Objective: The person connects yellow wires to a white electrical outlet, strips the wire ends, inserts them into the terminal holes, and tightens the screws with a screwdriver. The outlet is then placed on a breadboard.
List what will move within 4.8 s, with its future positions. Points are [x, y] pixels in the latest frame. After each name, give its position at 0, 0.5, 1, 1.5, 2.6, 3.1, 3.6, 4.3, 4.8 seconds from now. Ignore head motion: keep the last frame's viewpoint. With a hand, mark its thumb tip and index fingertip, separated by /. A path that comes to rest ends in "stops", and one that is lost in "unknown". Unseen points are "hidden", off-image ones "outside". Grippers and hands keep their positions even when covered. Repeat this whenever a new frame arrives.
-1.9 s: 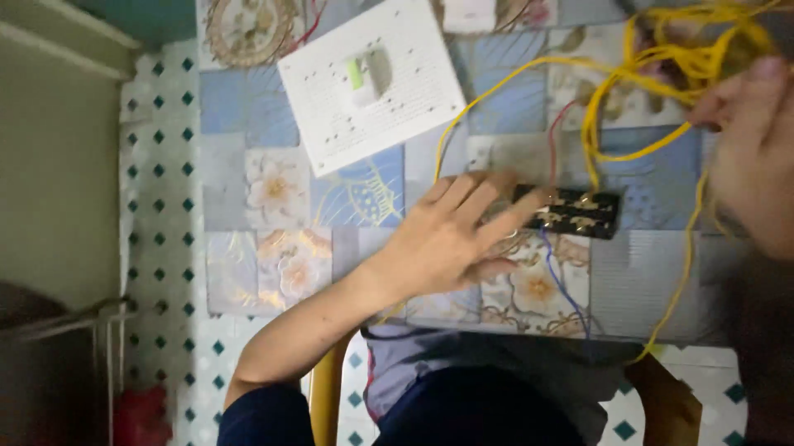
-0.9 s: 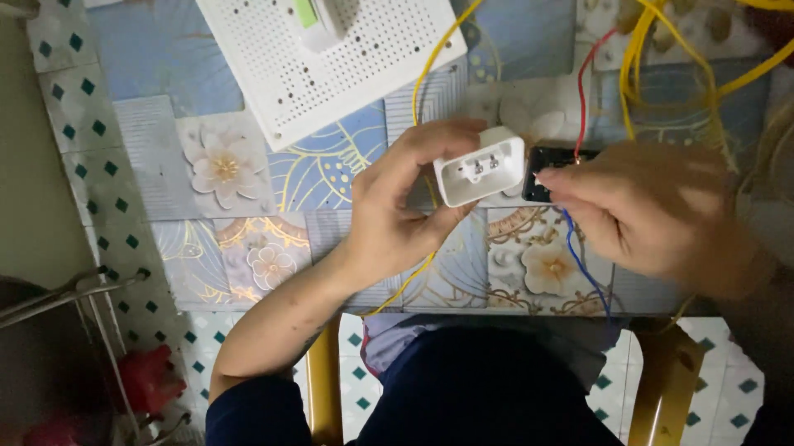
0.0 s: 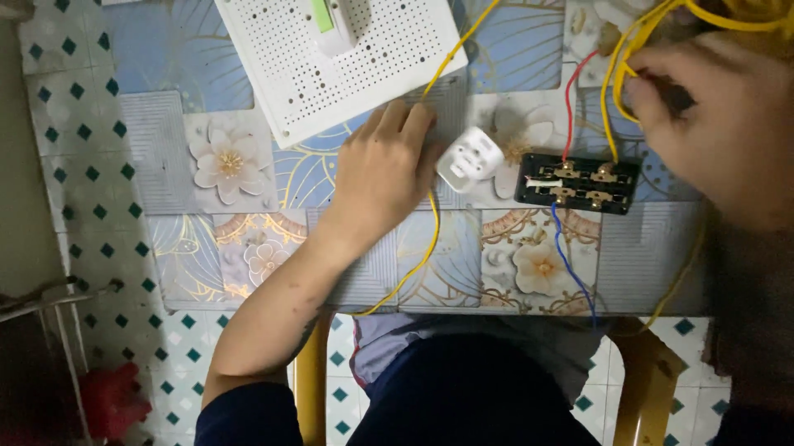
small white switch housing: [469, 160] [468, 174] [464, 163] [465, 170] [420, 160] [476, 196] [467, 175] stops
yellow wire piece: [633, 74] [631, 86] [628, 98] [626, 111] [673, 81] [668, 136] [597, 190] [343, 382] [266, 249]
left hand: [431, 143]/[421, 124] [489, 203]/[496, 143] [473, 174]/[479, 155] [496, 199]/[469, 157] [448, 146]/[443, 136] [505, 195]/[482, 187] [423, 270]/[391, 263] outside [151, 387]/[211, 393]
right hand: [641, 71]/[640, 56] [649, 78]/[625, 87] [613, 91]/[608, 64] [670, 99]/[657, 96] [739, 104]/[712, 82] [632, 118]/[630, 128] unknown

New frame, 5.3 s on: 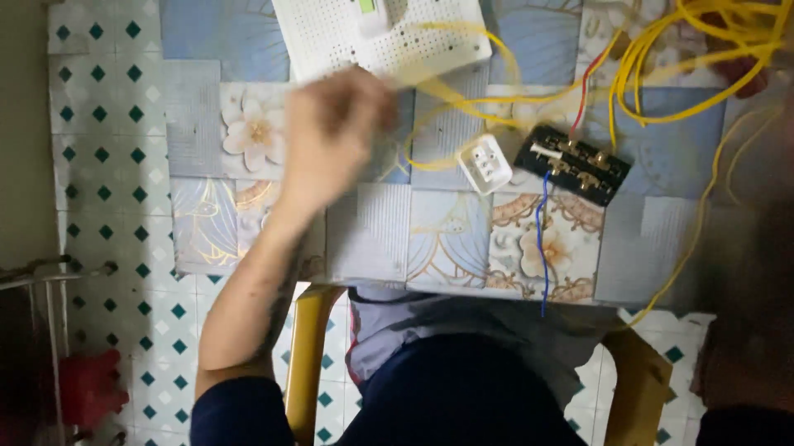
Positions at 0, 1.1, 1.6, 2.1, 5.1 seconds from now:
small white switch housing: [485, 165] [485, 165] [485, 165] [480, 170] [477, 210]
yellow wire piece: [465, 74] [531, 103] [540, 98] [554, 74] hidden
left hand: [394, 98]/[396, 123] [483, 187]/[480, 179] [481, 188]/[488, 182] [504, 203]/[485, 135] [494, 193]/[485, 155]
right hand: outside/[758, 93] [523, 171]/[506, 142] [510, 192]/[514, 178] [533, 157]/[533, 159] unknown

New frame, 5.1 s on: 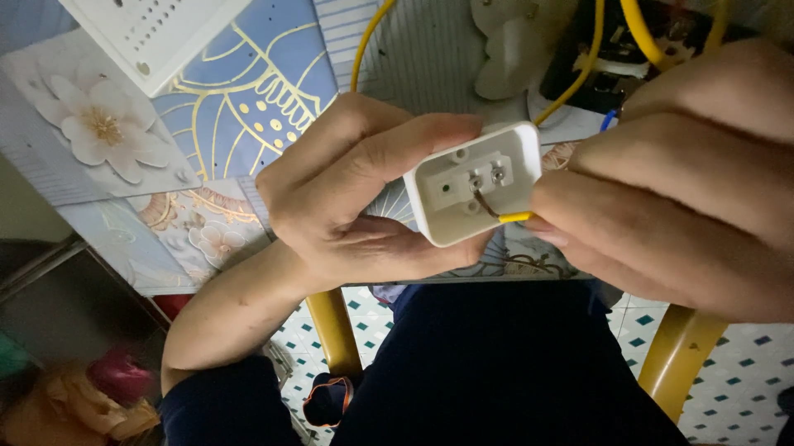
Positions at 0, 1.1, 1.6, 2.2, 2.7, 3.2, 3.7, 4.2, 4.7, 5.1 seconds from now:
small white switch housing: [474, 182] [479, 186] [485, 185] [458, 188] [447, 208] [445, 199] [462, 216] [451, 217] [437, 214] [433, 223]
yellow wire piece: hidden hidden hidden [502, 103] [470, 70] [470, 56] [524, 61] [478, 52] [493, 57] [487, 61]
left hand: [493, 191]/[461, 134] [490, 199]/[459, 139] [493, 210]/[458, 144] [472, 217]/[419, 179] [405, 207]/[406, 204] [428, 209]/[416, 186] [449, 228]/[423, 197] [421, 202]/[419, 213] [407, 202]/[401, 224] [399, 214]/[395, 222]

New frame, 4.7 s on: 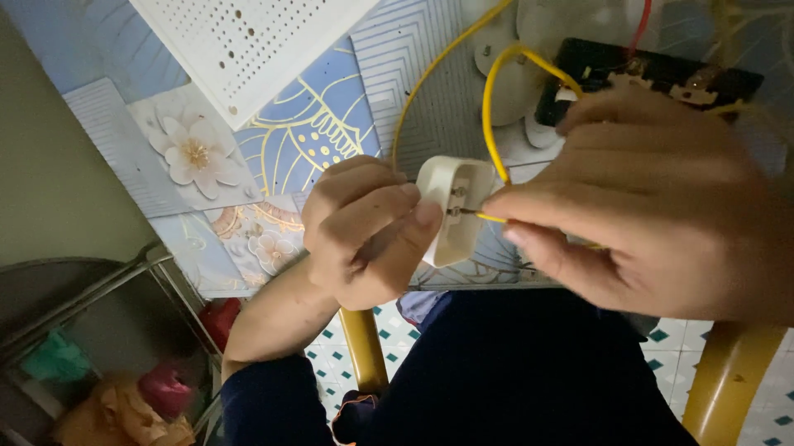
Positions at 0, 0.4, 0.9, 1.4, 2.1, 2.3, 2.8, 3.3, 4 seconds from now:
small white switch housing: [453, 211] [451, 218] [456, 202] [473, 222] [476, 240] [476, 233] [452, 196] [429, 162] [429, 162]
yellow wire piece: [491, 87] [489, 90] [516, 80] [503, 86] [507, 81] [507, 99] [493, 60] [565, 99] [534, 135]
left hand: [429, 203]/[423, 218] [422, 213]/[419, 216] [477, 239]/[432, 181] [471, 213]/[459, 209] [467, 218]/[450, 231] [477, 237]/[462, 205] [489, 225]/[472, 167] [319, 221]/[341, 208] [481, 244]/[474, 241]
right hand: [504, 208]/[509, 213] [508, 222]/[533, 232] [518, 227]/[522, 209] [512, 220]/[572, 249] [501, 228]/[546, 265] [506, 236]/[557, 262] [510, 164]/[494, 167] [544, 198]/[534, 202] [504, 245]/[565, 253]

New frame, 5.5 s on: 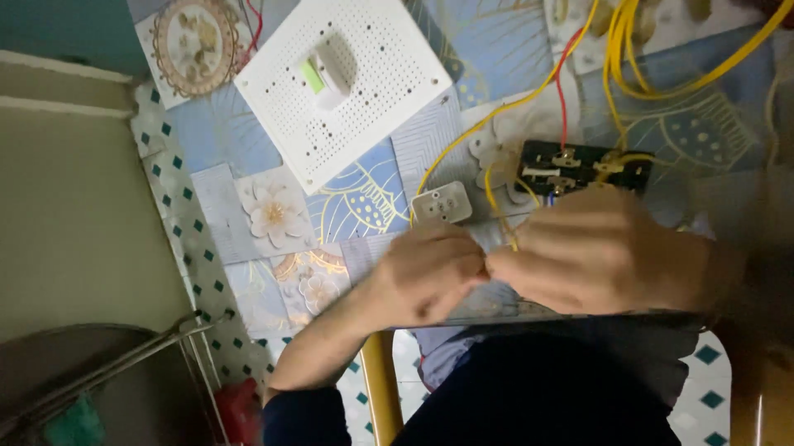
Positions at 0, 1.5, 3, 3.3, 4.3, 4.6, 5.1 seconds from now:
yellow wire piece: [496, 208] [498, 202] [490, 210] [490, 204] [505, 186] [498, 202] [501, 191]
left hand: [484, 282]/[479, 278] [475, 272]/[477, 282] [499, 286]/[481, 276] [479, 278]/[482, 299] [494, 276]/[477, 278] [459, 247]/[487, 280] [484, 270]/[481, 261]
right hand: [498, 267]/[504, 265] [497, 256]/[500, 257] [495, 266]/[535, 291] [502, 265]/[505, 254] [503, 261]/[516, 273] [502, 241]/[489, 238] [501, 247]/[504, 254]

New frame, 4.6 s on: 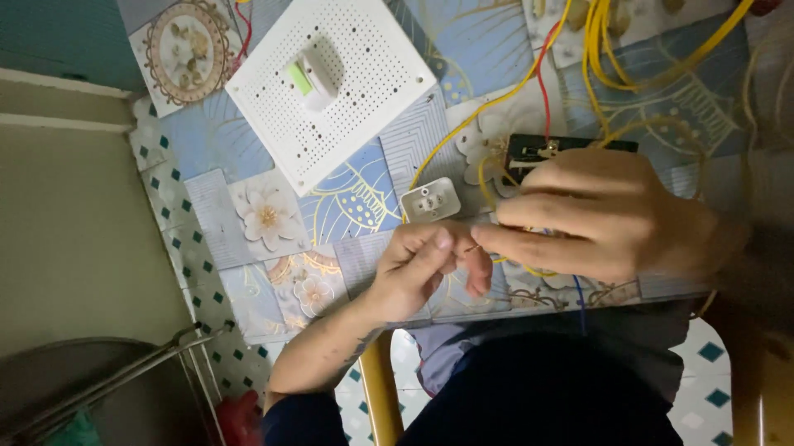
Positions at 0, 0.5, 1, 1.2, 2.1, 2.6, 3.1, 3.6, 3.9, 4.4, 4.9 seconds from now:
small white switch housing: [431, 201] [431, 201] [431, 201] [431, 201] [431, 201] [435, 189] [447, 219] [451, 231] [451, 237] stops
yellow wire piece: [486, 192] [490, 182] [489, 190] [487, 194] [486, 202] [480, 214] [487, 173] [488, 176] [487, 176] [482, 176] [473, 167]
left hand: [448, 239]/[479, 273] [475, 261]/[472, 254] [464, 234]/[469, 227] [462, 231]/[463, 237] [454, 223]/[452, 213] [426, 213]/[421, 174] [433, 257]/[437, 213] [442, 261]/[450, 222] [442, 255]/[452, 221] [448, 262]/[457, 225] [455, 272]/[454, 213]
right hand: [490, 230]/[477, 227] [491, 238]/[495, 245] [490, 227]/[490, 221] [492, 223]/[487, 219] [493, 207]/[480, 202] [509, 191]/[496, 181] [523, 297]/[506, 239] [503, 276]/[503, 241] [504, 278]/[510, 238] [526, 282]/[493, 234] [501, 242]/[480, 215]

